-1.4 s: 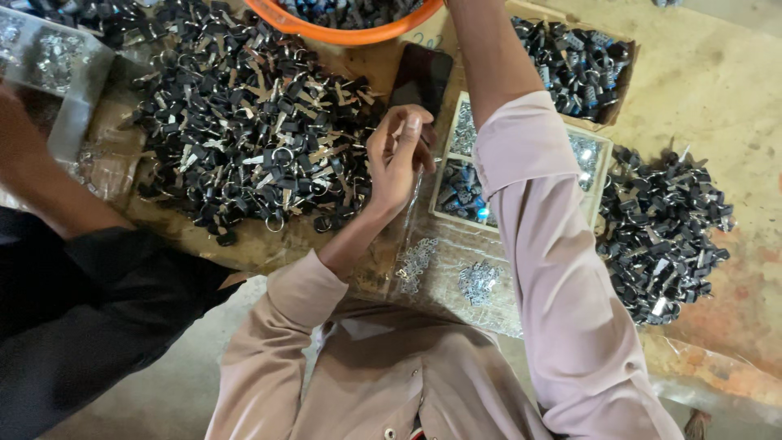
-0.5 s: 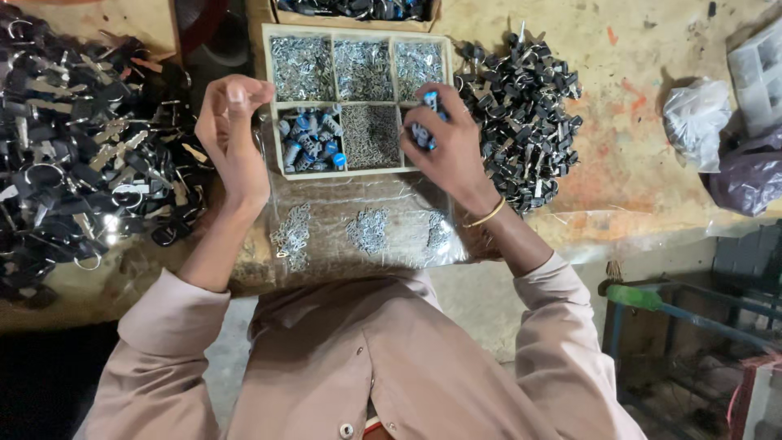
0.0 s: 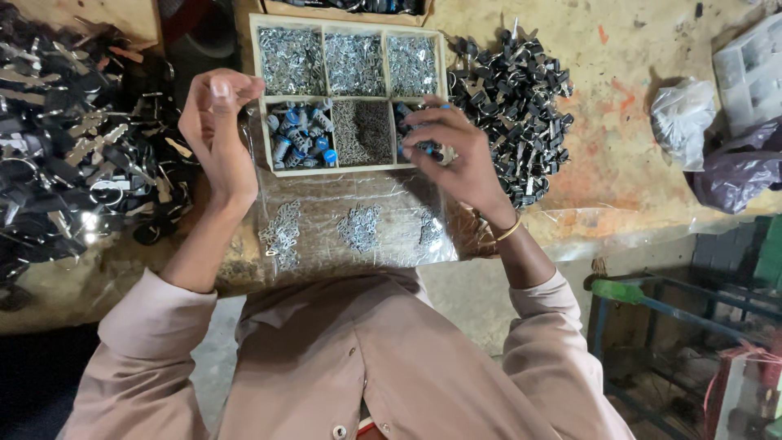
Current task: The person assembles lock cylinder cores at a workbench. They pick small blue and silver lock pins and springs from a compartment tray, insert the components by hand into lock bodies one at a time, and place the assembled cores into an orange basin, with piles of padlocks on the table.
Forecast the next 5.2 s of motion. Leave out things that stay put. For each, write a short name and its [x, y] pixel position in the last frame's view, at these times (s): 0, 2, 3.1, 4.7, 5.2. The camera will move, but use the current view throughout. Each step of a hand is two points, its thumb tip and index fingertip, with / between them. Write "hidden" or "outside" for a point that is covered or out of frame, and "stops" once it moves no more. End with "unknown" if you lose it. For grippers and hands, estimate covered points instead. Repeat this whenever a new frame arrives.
left hand: [217, 86]/[244, 88] [178, 58]/[241, 72] [201, 67]/[236, 33] [274, 115]/[296, 64] [255, 84]/[281, 68]
right hand: [412, 152]/[410, 138] outside outside [352, 169]/[344, 161] unknown

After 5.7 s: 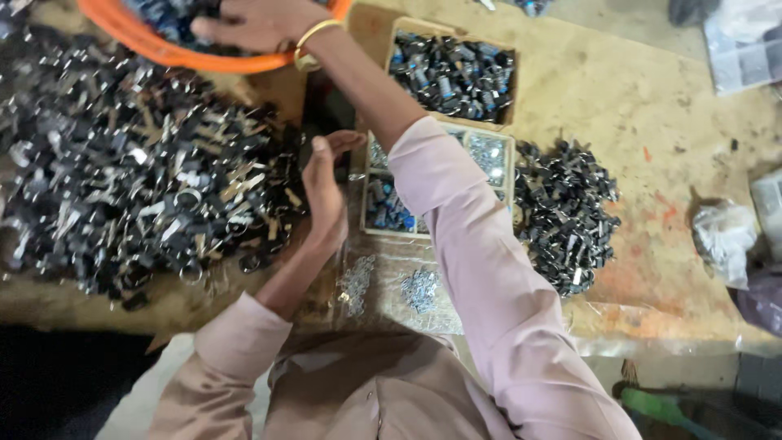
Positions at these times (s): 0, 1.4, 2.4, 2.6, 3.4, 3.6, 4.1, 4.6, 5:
blue and silver lock core: hidden hidden hidden hidden [447, 205] [447, 205] [445, 207] [449, 209] [464, 219]
handful of blue and silver lock cores: hidden outside [480, 206] [473, 209] hidden hidden hidden hidden hidden
left hand: [316, 139]/[355, 139] [273, 153]/[313, 151] [277, 156]/[318, 154] [271, 151]/[314, 151] [405, 190]/[395, 180] [434, 213]/[417, 201] [437, 215]/[422, 204] [444, 217]/[436, 207] [462, 233]/[464, 215]
right hand: [147, 40]/[204, 31] outside [465, 211]/[471, 196] [458, 214]/[461, 204] [495, 214]/[496, 183] [507, 185]/[505, 166] [495, 180]/[489, 174] [523, 161]/[533, 149] [553, 191]/[554, 181]

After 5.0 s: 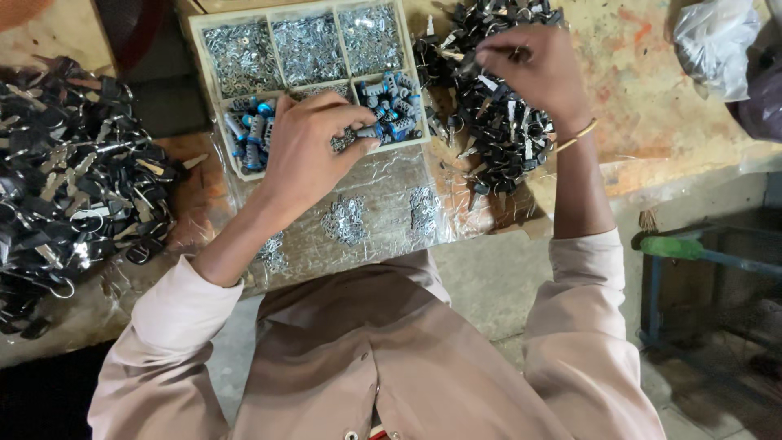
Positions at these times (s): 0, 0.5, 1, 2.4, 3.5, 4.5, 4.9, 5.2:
blue and silver lock core: [364, 132] [413, 242] [419, 294] [306, 127] [314, 123] [316, 127] stops
small set of black-headed keys: hidden [463, 51] [413, 170] [378, 181] stops
left hand: [376, 148]/[371, 126] [426, 254]/[426, 234] [430, 306]/[428, 286] [308, 137]/[302, 115] [317, 138]/[308, 119] [324, 141]/[311, 120] stops
right hand: [485, 59]/[484, 45] [448, 46]/[454, 44] [427, 172]/[439, 163] [453, 297]/[452, 292] [350, 120]/[345, 110] [344, 121]/[332, 113] stops

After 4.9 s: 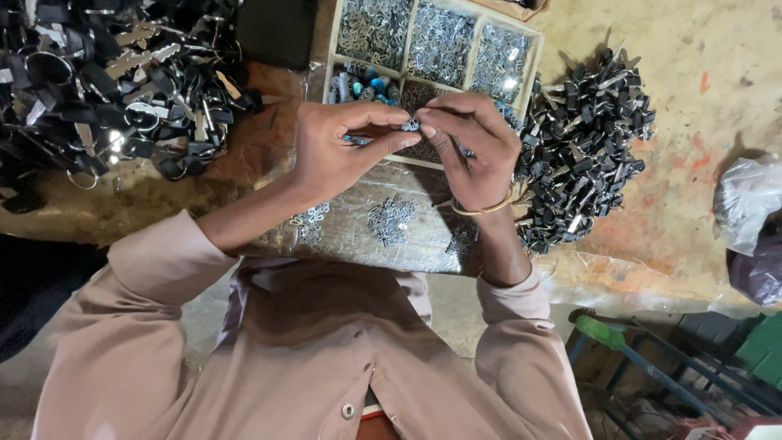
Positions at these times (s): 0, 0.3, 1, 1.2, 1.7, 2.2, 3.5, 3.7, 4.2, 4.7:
right hand: [427, 126]/[428, 112] [428, 126]/[424, 114] [430, 127]/[438, 120] [429, 128]/[435, 115] [438, 118]/[445, 118] [424, 128]/[428, 117] [419, 129]/[416, 117] [428, 128]/[427, 112] [438, 121]/[439, 115] [434, 117]/[442, 113]

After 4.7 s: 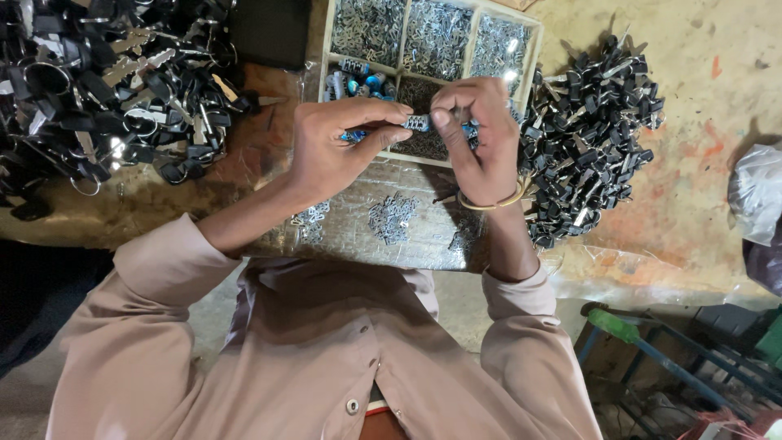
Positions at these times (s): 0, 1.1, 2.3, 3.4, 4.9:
right hand: [433, 113]/[440, 109] [445, 106]/[450, 89] [420, 133]/[424, 120] [426, 131]/[424, 117] [438, 119]/[448, 113]

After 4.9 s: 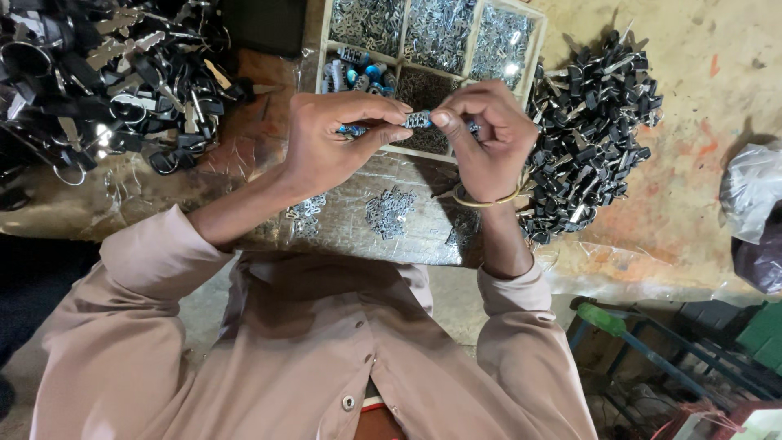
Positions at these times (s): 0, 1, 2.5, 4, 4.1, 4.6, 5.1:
blue and silver lock core: [418, 120] [411, 110] [305, 245] [347, 235] [344, 236] [342, 239] [361, 242]
left hand: [403, 129]/[402, 113] [398, 116]/[391, 104] [300, 253]/[295, 239] [336, 250]/[336, 236] [334, 250]/[332, 236] [333, 250]/[331, 236] [353, 254]/[352, 238]
right hand: [438, 112]/[448, 106] [461, 199]/[466, 183] [339, 253]/[352, 208] [355, 245]/[355, 235] [351, 248]/[345, 236] [373, 263]/[374, 256] [377, 253]/[384, 242]

